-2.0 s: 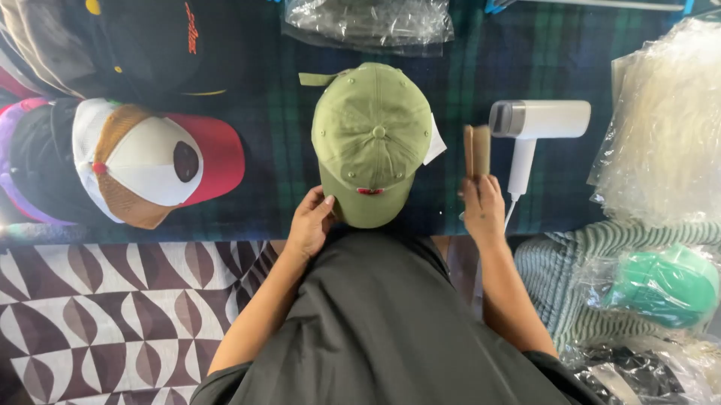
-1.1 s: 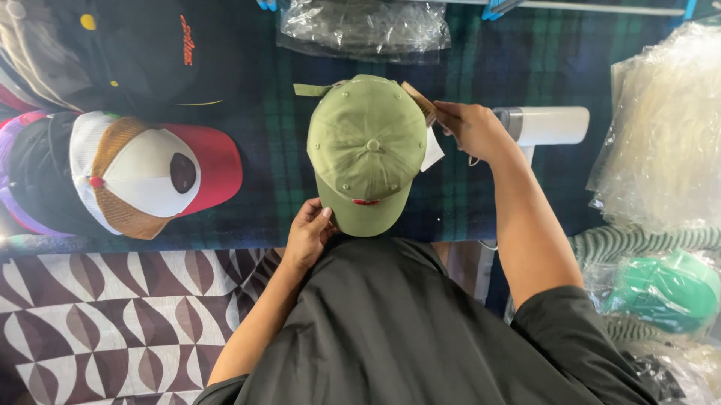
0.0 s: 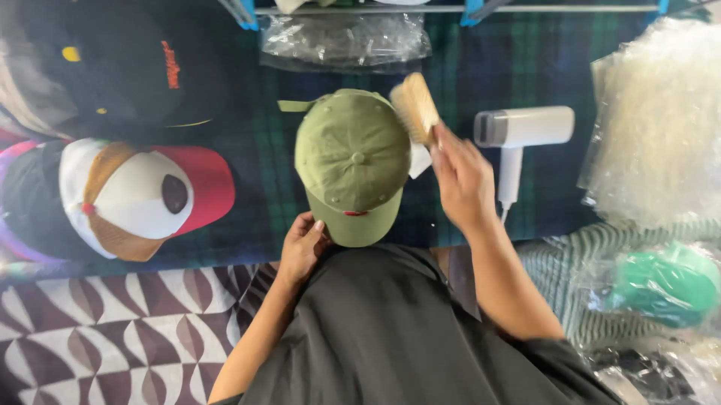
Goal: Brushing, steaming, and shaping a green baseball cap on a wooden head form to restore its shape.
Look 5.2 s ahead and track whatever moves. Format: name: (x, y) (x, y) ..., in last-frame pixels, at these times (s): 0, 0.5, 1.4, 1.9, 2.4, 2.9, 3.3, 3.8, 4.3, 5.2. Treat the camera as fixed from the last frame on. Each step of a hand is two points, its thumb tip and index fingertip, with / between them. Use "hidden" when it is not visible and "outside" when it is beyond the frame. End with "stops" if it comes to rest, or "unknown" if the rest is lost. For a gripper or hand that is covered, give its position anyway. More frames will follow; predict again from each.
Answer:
wooden bristle brush: (419, 113) (423, 141) (315, 167) (362, 109) (351, 127) (283, 139) (288, 160) (282, 179) (318, 143) (284, 91)
left hand: (319, 223)/(321, 215) (321, 223)/(322, 214) (348, 210)/(319, 168) (345, 116)/(343, 105) (334, 143)/(330, 121) (272, 161)/(268, 142) (288, 183)/(280, 159) (288, 208)/(259, 183) (311, 175)/(296, 141) (272, 113)/(259, 92)
right hand: (435, 150)/(437, 128) (437, 167)/(434, 151) (347, 220)/(345, 200) (387, 171)/(391, 159) (389, 169)/(392, 157) (389, 168)/(390, 157) (390, 167)/(391, 157) (389, 171)/(389, 161) (385, 171)/(387, 158) (396, 174)/(398, 154)

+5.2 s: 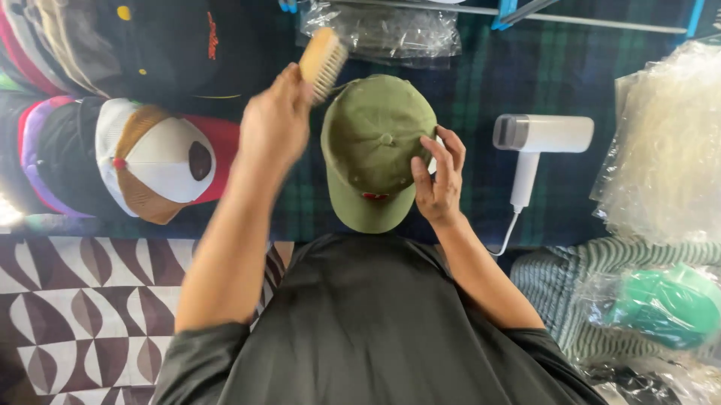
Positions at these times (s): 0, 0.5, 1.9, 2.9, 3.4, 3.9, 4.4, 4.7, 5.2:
wooden bristle brush: (320, 68) (297, 173) (365, 231) (461, 145) (460, 167) (440, 110) (481, 166) (460, 169) (467, 176)
left hand: (307, 86)/(296, 66) (293, 201)/(295, 194) (327, 197)/(332, 194) (327, 189)/(334, 188) (327, 190)/(333, 187) (330, 191)/(335, 188) (327, 194)/(330, 189) (323, 190)/(323, 177) (332, 149)/(333, 123)
right hand: (418, 160)/(423, 141) (367, 218)/(370, 201) (397, 243)/(390, 224) (462, 180)/(472, 173) (448, 205)/(448, 200) (458, 145)/(447, 154) (472, 196)/(482, 189) (455, 196)/(477, 183) (441, 145)/(430, 120)

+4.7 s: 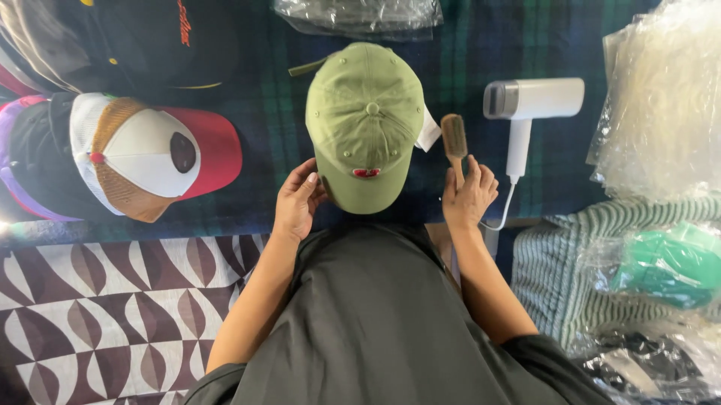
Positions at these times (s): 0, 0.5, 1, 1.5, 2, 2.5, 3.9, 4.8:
green baseball cap: (364, 126) (368, 127) (369, 69) (367, 68) (391, 144) (366, 155) (375, 150) (361, 168)
wooden bristle brush: (454, 143) (461, 149) (461, 149) (461, 149) (461, 149) (461, 149) (402, 142) (379, 138)
white plastic cap insert: hidden hidden hidden hidden hidden (369, 166) (373, 149) (360, 163)
left hand: (316, 175)/(315, 163) (319, 125)/(319, 100) (319, 61)/(317, 41) (320, 99)/(311, 77) (385, 338)/(328, 187) (294, 198)/(293, 182) (319, 199)/(317, 179) (306, 203)/(303, 182)
right hand: (452, 172)/(472, 157) (432, 115)/(420, 92) (432, 65)/(425, 49) (428, 82)/(424, 66) (463, 136)/(461, 114) (470, 173)/(484, 168) (426, 192)/(423, 170) (384, 167)/(389, 164)

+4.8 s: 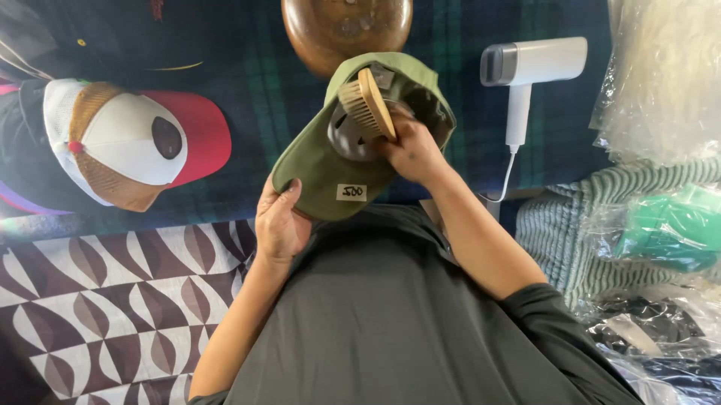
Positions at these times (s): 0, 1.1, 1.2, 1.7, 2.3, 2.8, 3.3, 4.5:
green baseball cap: (351, 141) (320, 167) (319, 169) (312, 161) (301, 173) (220, 215) (234, 223) (253, 210)
wooden bristle brush: (368, 107) (377, 103) (356, 126) (362, 134) (463, 117) (479, 84) (406, 100) (354, 111)
white plastic cap insert: (349, 135) (334, 151) (332, 161) (327, 114) (388, 153) (403, 127) (362, 115) (366, 85)
left hand: (296, 180)/(291, 158) (268, 196)/(263, 179) (270, 196)/(266, 178) (252, 198)/(246, 182) (234, 202)/(227, 195) (160, 246)/(151, 230) (167, 256)/(160, 240) (181, 232)/(176, 227)
right hand: (375, 138)/(379, 134) (352, 150)/(366, 149) (353, 165)/(362, 164) (369, 136)/(369, 125) (401, 133)/(406, 126) (436, 113)/(443, 104) (408, 125)/(409, 116) (354, 131)/(355, 116)

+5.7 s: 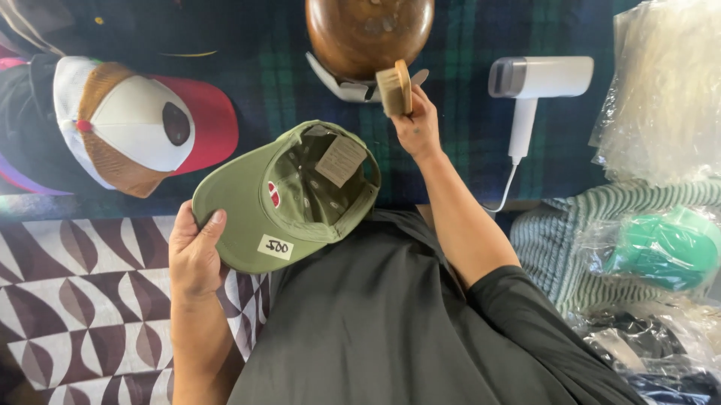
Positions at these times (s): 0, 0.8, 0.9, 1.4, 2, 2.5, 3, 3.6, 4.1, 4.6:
green baseball cap: (286, 196) (349, 157) (357, 152) (356, 156) (386, 147) (382, 209) (388, 198) (399, 164) (385, 134) (376, 145)
wooden bristle brush: (395, 90) (394, 165) (388, 157) (426, 154) (346, 204) (386, 150) (386, 176) (423, 136) (379, 202) (398, 168)
left hand: (214, 210)/(216, 201) (305, 203)/(292, 187) (316, 201)/(301, 182) (310, 193)/(304, 172) (329, 184)/(324, 160) (334, 193)/(338, 166) (345, 200)/(352, 178) (353, 179)/(357, 158) (320, 169)/(326, 145) (320, 179)/(321, 154)
right hand: (386, 108)/(390, 108) (424, 207)/(416, 175) (421, 195)/(416, 172) (439, 188)/(443, 166) (384, 228)/(380, 209) (424, 189)/(413, 173) (425, 209)/(415, 193) (440, 181)/(443, 159) (412, 229)/(408, 220) (417, 212)/(416, 198)

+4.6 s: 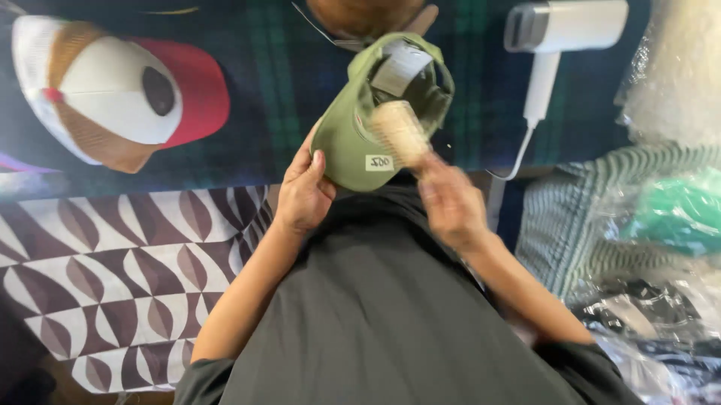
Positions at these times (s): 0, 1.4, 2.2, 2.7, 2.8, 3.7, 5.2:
green baseball cap: (377, 110) (357, 125) (363, 126) (365, 109) (372, 118) (378, 157) (367, 83)
wooden bristle brush: (402, 135) (433, 133) (404, 131) (376, 137) (358, 148) (506, 112) (391, 111)
left hand: (318, 149)/(318, 122) (286, 152)/(287, 127) (301, 152)/(303, 131) (300, 144)/(302, 123) (310, 147)/(315, 125) (348, 122)/(359, 104) (316, 86)/(308, 43)
right hand: (423, 182)/(422, 168) (468, 173)/(458, 143) (429, 172)/(425, 147) (410, 177)/(401, 152) (388, 175)/(377, 154) (454, 157)/(492, 129) (424, 152)/(430, 135)

